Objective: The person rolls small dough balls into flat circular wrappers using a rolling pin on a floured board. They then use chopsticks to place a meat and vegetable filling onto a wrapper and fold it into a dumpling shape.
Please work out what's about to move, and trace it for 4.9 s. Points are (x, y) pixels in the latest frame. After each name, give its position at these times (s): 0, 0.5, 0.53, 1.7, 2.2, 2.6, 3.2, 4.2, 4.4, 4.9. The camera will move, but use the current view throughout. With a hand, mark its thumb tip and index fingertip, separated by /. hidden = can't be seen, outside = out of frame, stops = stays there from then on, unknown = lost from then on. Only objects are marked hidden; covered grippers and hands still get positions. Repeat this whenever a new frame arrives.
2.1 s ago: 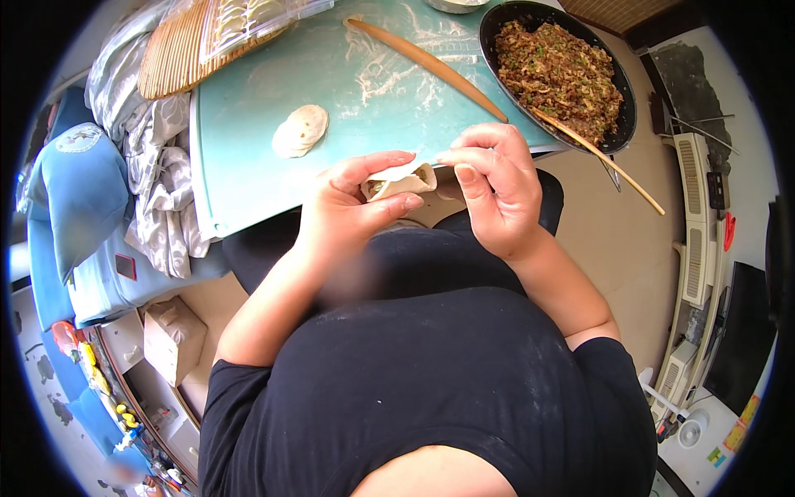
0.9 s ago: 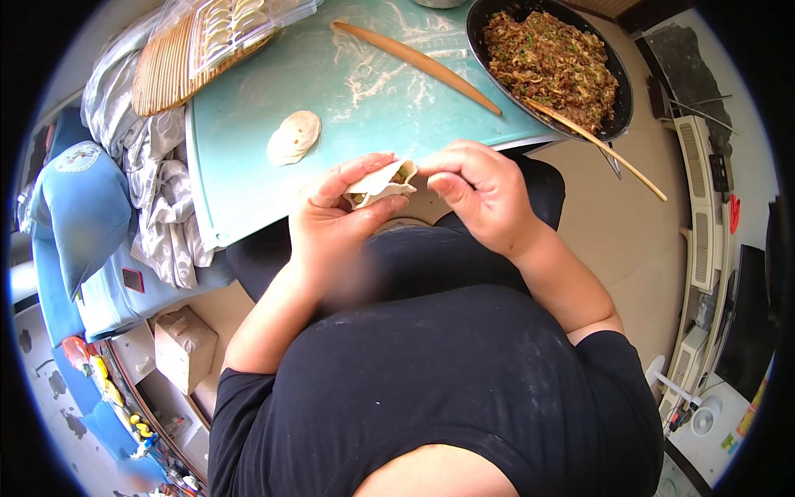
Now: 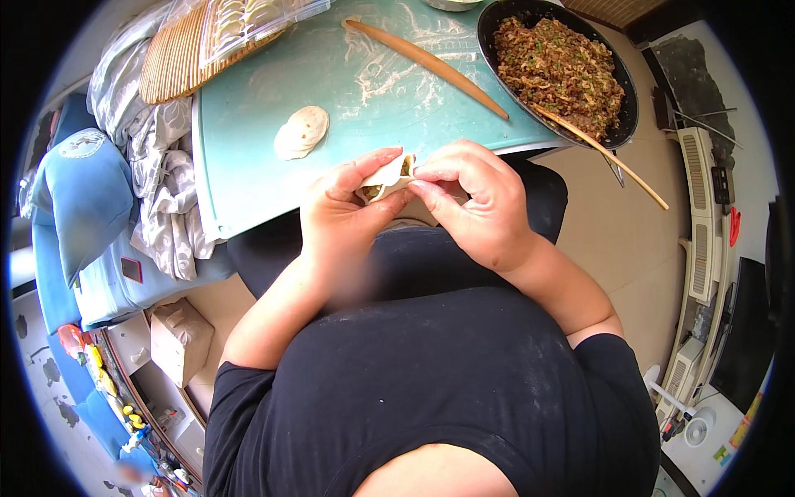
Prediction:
filled dumpling: (389, 179) (393, 180) (393, 180) (393, 194) (407, 183) (401, 184) (418, 184) (424, 160) (423, 162) (421, 165)
left hand: (409, 192)/(398, 151) (409, 193)/(397, 150) (409, 193)/(397, 150) (419, 201)/(416, 172) (421, 205)/(418, 167) (394, 220)/(356, 131) (415, 303)/(414, 207) (399, 192)/(383, 165) (405, 190)/(391, 166) (390, 183)/(390, 171)
right hand: (417, 190)/(429, 176) (413, 186)/(415, 147) (411, 188)/(412, 150) (412, 196)/(403, 175) (429, 173)/(424, 167) (427, 180)/(411, 151) (420, 190)/(410, 161) (437, 174)/(437, 138) (428, 183)/(439, 148) (419, 185)/(432, 159)

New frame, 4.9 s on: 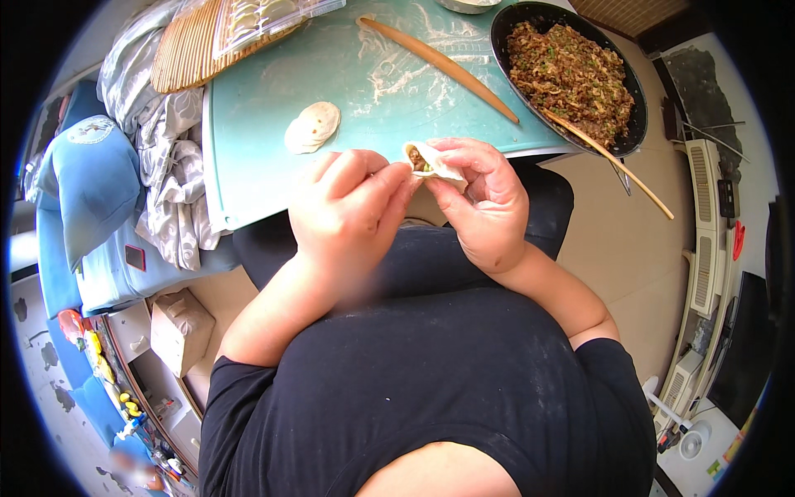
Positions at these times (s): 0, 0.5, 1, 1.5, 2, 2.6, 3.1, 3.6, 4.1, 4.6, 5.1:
filled dumpling: (431, 164) (437, 168) (435, 172) (438, 168) (435, 170) (433, 174) (434, 179) (434, 183) (413, 166) (412, 189) (403, 197)
left hand: (400, 181)/(401, 169) (402, 182)/(396, 153) (408, 179)/(407, 158) (413, 179)/(415, 161) (416, 173)/(415, 151) (414, 182)/(411, 167) (414, 182)/(418, 168) (415, 185)/(418, 167) (421, 185)/(418, 145) (407, 189)/(419, 157) (392, 180)/(419, 168)
right hand: (429, 183)/(442, 159) (436, 188)/(449, 155) (433, 185)/(440, 153) (435, 184)/(440, 150) (434, 187)/(439, 153) (431, 188)/(432, 154) (429, 189)/(428, 156) (425, 190)/(423, 158) (431, 174)/(433, 154) (415, 186)/(440, 182) (411, 177)/(433, 187)

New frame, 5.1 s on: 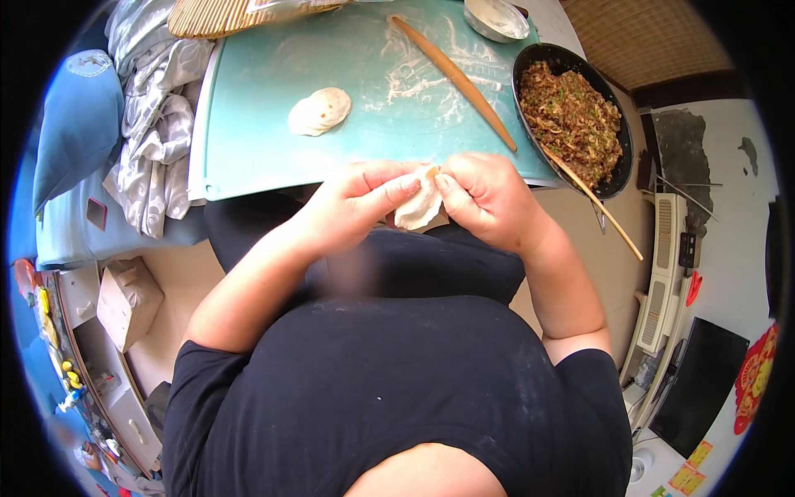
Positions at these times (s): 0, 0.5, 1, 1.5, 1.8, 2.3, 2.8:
filled dumpling: (420, 199) (411, 202) (414, 180) (405, 167) (404, 164) (398, 159) (394, 144)
left hand: (416, 180)/(436, 175) (413, 180)/(428, 194) (405, 168)/(424, 167) (396, 158)/(410, 147) (397, 165)/(400, 141) (401, 177)/(392, 129) (372, 161)/(369, 112)
right hand: (435, 182)/(448, 195) (423, 176)/(445, 186) (427, 165)/(442, 185) (419, 177)/(431, 191) (422, 178)/(432, 196) (412, 183)/(421, 193) (390, 148)/(375, 139)

